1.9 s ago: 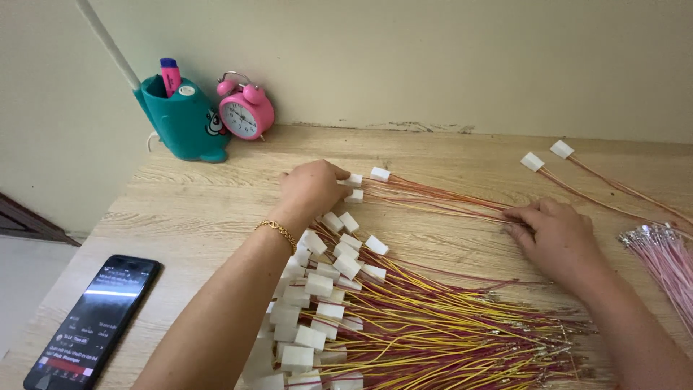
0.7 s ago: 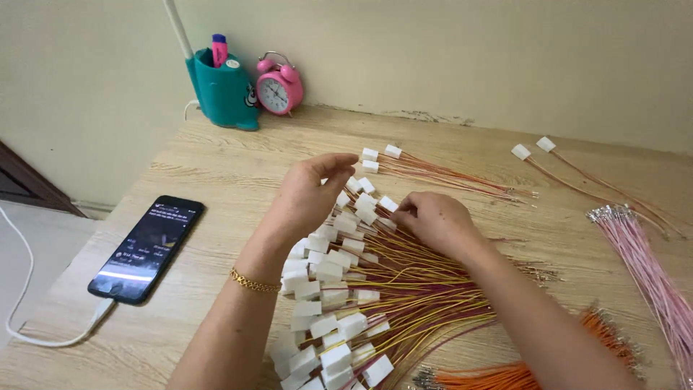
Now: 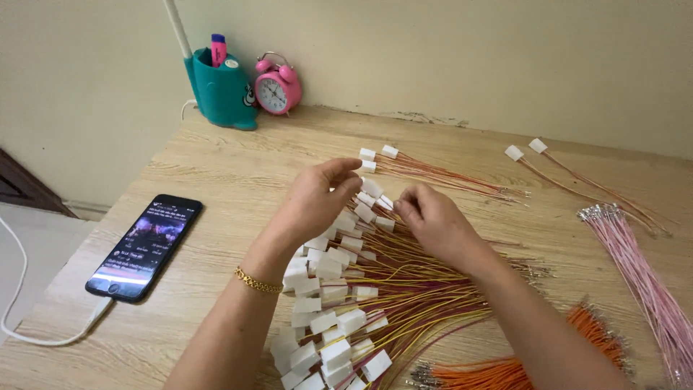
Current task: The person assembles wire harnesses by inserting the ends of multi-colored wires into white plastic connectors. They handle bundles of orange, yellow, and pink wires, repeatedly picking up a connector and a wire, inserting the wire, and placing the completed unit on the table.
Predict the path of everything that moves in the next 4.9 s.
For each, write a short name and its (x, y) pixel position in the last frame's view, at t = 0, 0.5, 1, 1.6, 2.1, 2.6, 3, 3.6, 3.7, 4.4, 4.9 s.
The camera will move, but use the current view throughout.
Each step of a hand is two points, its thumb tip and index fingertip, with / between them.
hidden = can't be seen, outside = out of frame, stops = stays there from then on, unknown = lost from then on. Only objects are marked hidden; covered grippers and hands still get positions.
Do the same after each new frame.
white connector with red and yellow wires: (386, 203) (377, 174) (306, 115) (347, 152) (371, 183) (377, 192) (369, 188) (342, 170) (344, 170) (359, 180) (386, 196)
single orange wire: hidden hidden hidden hidden hidden outside outside outside outside outside (434, 210)
left hand: (356, 182)/(362, 164) (370, 176)/(377, 156) (305, 123)/(309, 100) (347, 154)/(351, 130) (368, 183)/(377, 163) (380, 188)/(383, 184) (368, 184)/(374, 180) (339, 179)/(351, 174) (338, 179)/(350, 173) (365, 183)/(368, 174) (382, 194)/(389, 184)
right hand: (402, 206)/(403, 205) (429, 210)/(417, 223) (468, 219)/(453, 218) (489, 208)/(479, 204) (544, 219)/(540, 213) (525, 315)/(518, 313) (573, 357)/(570, 350) outside outside outside (451, 209)/(443, 209)

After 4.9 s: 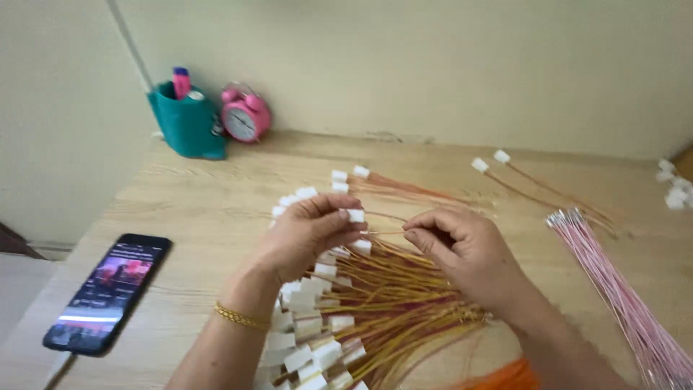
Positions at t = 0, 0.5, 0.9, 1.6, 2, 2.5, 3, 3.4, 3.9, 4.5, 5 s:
white connector with red and yellow wires: (355, 217) (357, 216) (358, 216) (357, 216) (358, 218) (360, 219) (361, 220) (361, 226) (359, 229) (362, 232) (364, 234)
single orange wire: (398, 231) (395, 217) (396, 218) (400, 222) (396, 223) (395, 224) (392, 228) (389, 231) (384, 234) stops
left hand: (348, 217)/(355, 207) (350, 216)/(359, 206) (351, 218)/(361, 206) (347, 218)/(363, 202) (349, 219)/(364, 203) (350, 215)/(364, 204) (353, 224)/(365, 208) (355, 230)/(366, 216) (354, 230)/(362, 220) (357, 231)/(365, 224) (360, 234)/(368, 225)
right hand: (413, 230)/(405, 231) (404, 225)/(400, 225) (401, 224)/(398, 225) (405, 221)/(401, 230) (404, 224)/(401, 229) (402, 227)/(398, 229) (398, 227)/(394, 228) (393, 234)/(392, 232) (388, 237)/(387, 237) (385, 238)/(388, 239) (387, 237)/(389, 243)

